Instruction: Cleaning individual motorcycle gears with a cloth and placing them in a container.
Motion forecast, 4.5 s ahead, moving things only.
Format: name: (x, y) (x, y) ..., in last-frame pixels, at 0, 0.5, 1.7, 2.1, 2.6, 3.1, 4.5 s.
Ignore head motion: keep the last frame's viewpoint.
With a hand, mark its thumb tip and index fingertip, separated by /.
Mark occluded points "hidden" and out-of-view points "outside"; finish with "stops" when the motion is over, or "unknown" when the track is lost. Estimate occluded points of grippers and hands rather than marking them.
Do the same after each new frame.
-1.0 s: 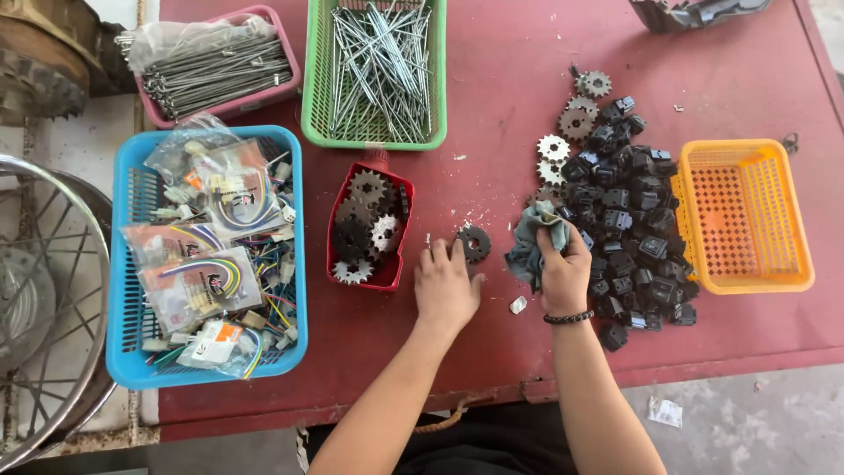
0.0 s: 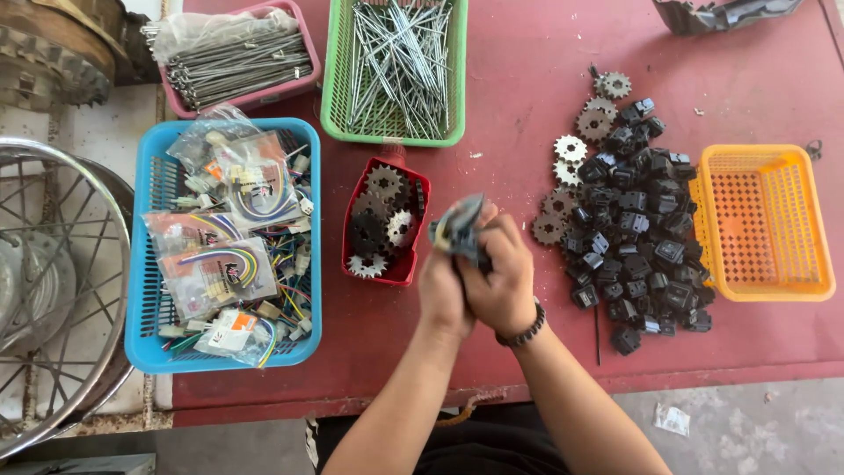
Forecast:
blue-grey cloth: (460, 228) (459, 251) (478, 279) (521, 247) (468, 271) (477, 265) (455, 298)
brownish metal gear: hidden hidden (454, 271) (474, 271) (448, 272) (448, 283) (454, 276)
left hand: (395, 224)/(441, 200) (407, 231)/(463, 218) (475, 259)/(462, 237) (440, 231)/(488, 217) (403, 241)/(464, 218) (410, 247)/(460, 229) (420, 258)/(459, 236)
right hand: (455, 247)/(471, 254) (460, 255)/(462, 241) (488, 293)/(480, 268) (514, 254)/(528, 228) (473, 290)/(478, 292) (480, 286)/(483, 288) (449, 312)/(458, 313)

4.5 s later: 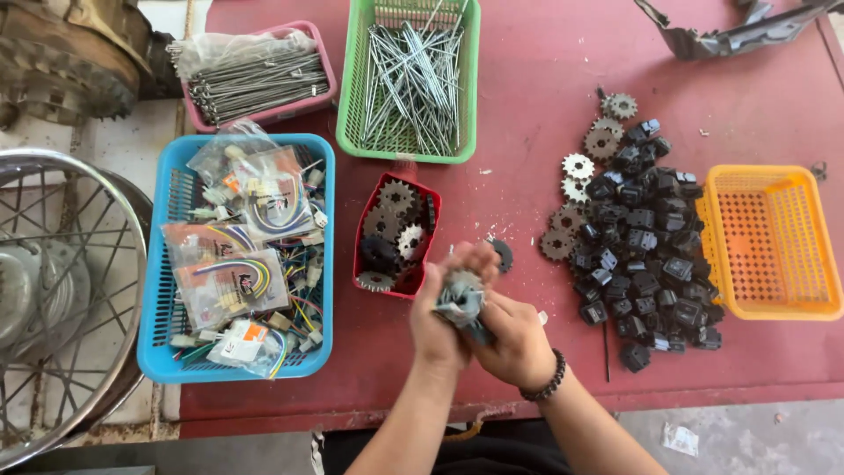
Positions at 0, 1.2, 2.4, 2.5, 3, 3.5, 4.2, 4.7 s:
blue-grey cloth: (463, 303) (503, 258) (463, 293) (467, 297) (486, 311) (510, 300) (464, 324) (465, 317)
dark grey metal gear: (496, 256) (478, 258) hidden hidden (454, 292) (475, 292) (458, 292) (458, 296)
left hand: (428, 263)/(467, 242) (479, 255)/(478, 241) (443, 265)/(473, 233) (441, 270)/(466, 242) (429, 263)/(462, 234) (457, 266)/(467, 231) (437, 279)/(470, 248) (446, 278)/(473, 256)
right hand: (457, 317)/(466, 319) (498, 274)/(507, 262) (453, 310)/(464, 308) (471, 311)/(477, 301) (475, 328)/(480, 322) (523, 282)/(519, 291) (457, 341)/(464, 336) (454, 330)/(461, 332)

